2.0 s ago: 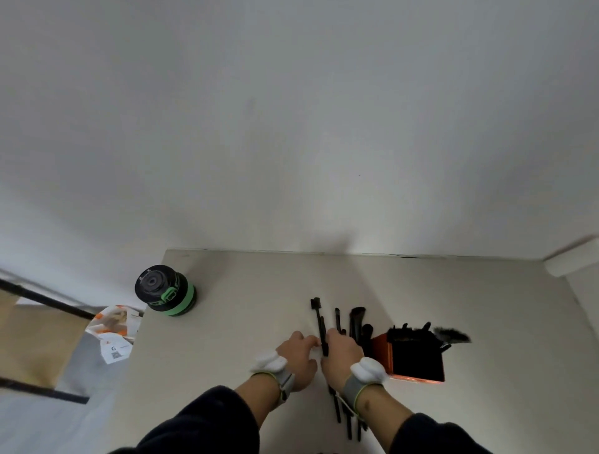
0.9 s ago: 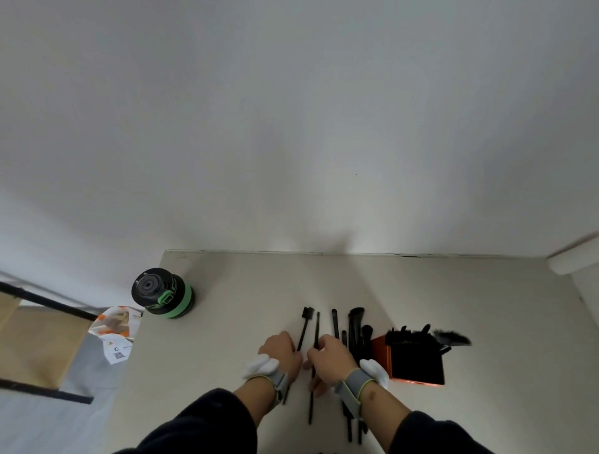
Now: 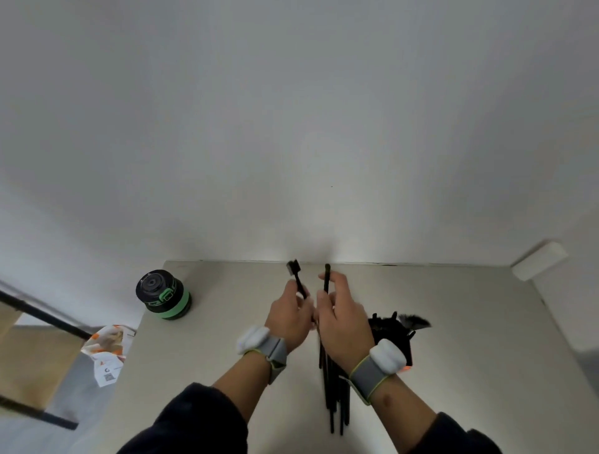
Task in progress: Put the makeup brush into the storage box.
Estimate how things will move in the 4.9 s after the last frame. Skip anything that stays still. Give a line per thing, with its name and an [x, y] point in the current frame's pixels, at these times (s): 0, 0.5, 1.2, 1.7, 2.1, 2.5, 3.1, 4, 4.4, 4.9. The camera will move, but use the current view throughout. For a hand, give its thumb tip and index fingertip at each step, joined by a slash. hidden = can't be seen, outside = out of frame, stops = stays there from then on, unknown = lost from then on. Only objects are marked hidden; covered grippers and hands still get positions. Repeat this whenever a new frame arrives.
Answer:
black eyebrow comb brush: [305, 298] [370, 292] [383, 319] hidden hidden hidden hidden hidden hidden hidden
thin black makeup brush: [325, 314] [402, 300] hidden hidden hidden hidden hidden hidden hidden hidden
slim black makeup brush: hidden hidden hidden hidden hidden hidden [320, 358] [285, 364] [271, 372] [274, 371]
slim black makeup brush: [328, 380] [328, 380] [328, 380] [328, 380] [328, 380] [328, 380] [328, 380] [312, 382] [314, 373] [312, 363]
left hand: [311, 294]/[308, 295] [369, 282]/[377, 282] [383, 306]/[388, 294] [382, 337]/[384, 319] [347, 317]/[342, 298] [302, 331]/[301, 314] [298, 356]/[295, 343] [282, 341]/[284, 317] [274, 336]/[272, 334] [282, 330]/[282, 325]
right hand: [320, 290]/[317, 274] [410, 273]/[400, 275] [398, 316]/[395, 319] [395, 328]/[392, 326] [361, 314]/[360, 304] [306, 331]/[302, 320] [315, 365]/[321, 359] [305, 352]/[306, 352] [298, 347]/[306, 343] [299, 317]/[304, 330]

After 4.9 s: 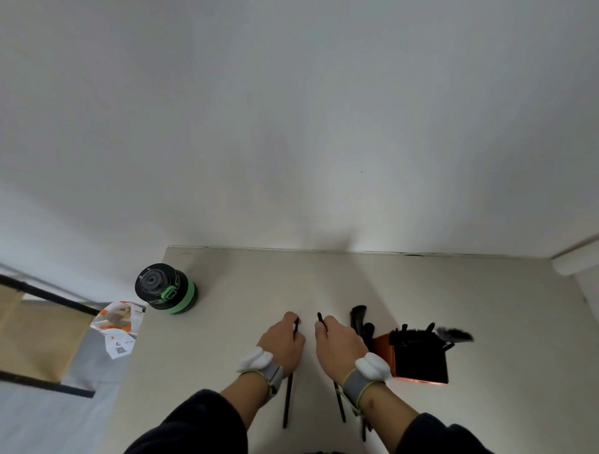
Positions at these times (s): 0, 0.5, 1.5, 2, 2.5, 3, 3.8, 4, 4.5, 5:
slim black makeup brush: [290, 374] [344, 360] [423, 339] hidden hidden hidden hidden hidden hidden hidden
slim black makeup brush: [332, 368] [363, 364] [444, 340] hidden hidden hidden hidden hidden hidden hidden
small black eyeshadow brush: hidden hidden hidden hidden hidden hidden [343, 364] [319, 365] [282, 361] [281, 361]
fine-tipped black makeup brush: hidden hidden hidden hidden hidden hidden hidden [326, 396] [291, 398] [297, 399]
large angled black makeup brush: [358, 342] [358, 342] [358, 342] [358, 342] [358, 342] [358, 342] [358, 342] [327, 352] [302, 351] [302, 351]
round-headed black makeup brush: [368, 373] [368, 373] [368, 373] [368, 373] [368, 373] [368, 373] [362, 378] [336, 376] [309, 377] [334, 378]
left hand: [298, 330]/[298, 323] [349, 300]/[356, 307] [423, 310]/[429, 303] [415, 341]/[414, 339] [382, 320]/[379, 311] [322, 333]/[323, 323] [301, 345]/[301, 339] [295, 346]/[295, 339] [286, 354]/[279, 343] [283, 355]/[281, 354]
right hand: [317, 319]/[323, 333] [355, 297]/[350, 306] [442, 314]/[435, 317] [427, 344]/[422, 345] [405, 340]/[397, 327] [335, 357]/[334, 326] [346, 369]/[355, 348] [335, 363]/[338, 337] [298, 355]/[308, 345] [306, 353]/[313, 356]

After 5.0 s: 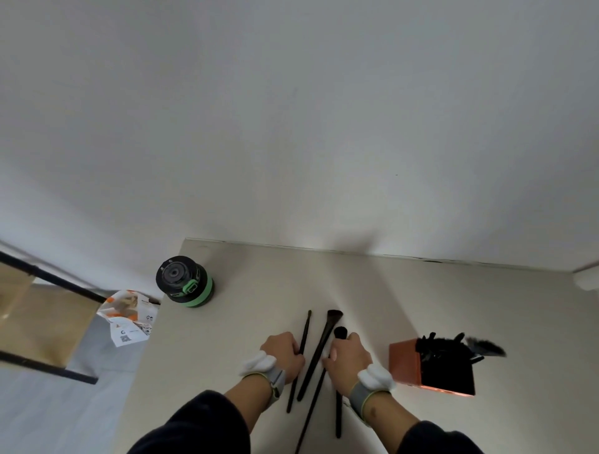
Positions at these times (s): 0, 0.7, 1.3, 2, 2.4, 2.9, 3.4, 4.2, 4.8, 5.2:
small black eyeshadow brush: [299, 361] [301, 363] [360, 327] [473, 337] [461, 343] hidden hidden hidden hidden hidden
fine-tipped black makeup brush: [314, 401] [347, 400] [383, 350] [513, 352] hidden hidden hidden hidden hidden hidden
round-headed black makeup brush: [339, 382] [339, 382] [339, 382] [339, 382] [339, 382] [339, 382] [339, 382] [354, 378] stops
left hand: [302, 355]/[299, 354] [310, 362]/[299, 360] [364, 334]/[361, 326] [470, 343]/[477, 344] [470, 337]/[467, 348] [445, 371]/[439, 361] [448, 364]/[437, 327] [332, 346]/[328, 339] [320, 355]/[316, 352] [315, 360]/[308, 355]
right hand: [325, 355]/[332, 358] [336, 345]/[342, 348] [387, 305]/[387, 309] [523, 325]/[530, 327] [473, 348]/[472, 349] [463, 356]/[457, 353] [444, 340]/[442, 338] [344, 354]/[353, 336] [354, 365]/[351, 356] [356, 364]/[356, 356]

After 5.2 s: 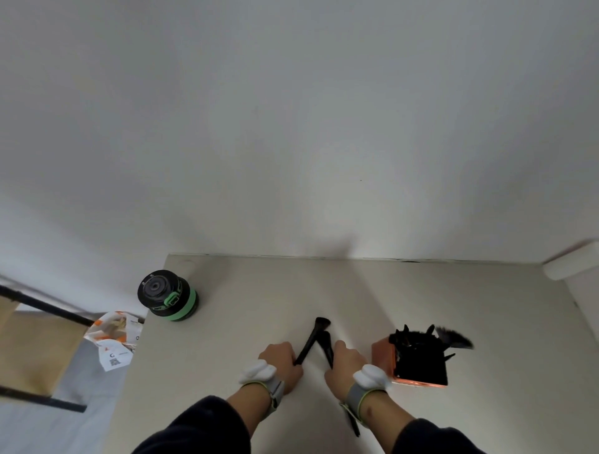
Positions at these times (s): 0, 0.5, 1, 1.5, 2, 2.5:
large angled black makeup brush: [301, 358] [308, 356] [356, 312] [417, 335] [432, 346] hidden
round-headed black makeup brush: [340, 383] [339, 368] [382, 323] [461, 336] [436, 345] hidden
left hand: [299, 365]/[292, 361] [316, 373]/[304, 367] [368, 309]/[370, 321] [433, 327]/[433, 336] [440, 331]/[442, 336] [416, 365]/[415, 354]
right hand: [338, 366]/[338, 357] [328, 352]/[334, 354] [381, 309]/[381, 306] [475, 318]/[465, 308] [446, 346]/[436, 348] [439, 358]/[434, 355]

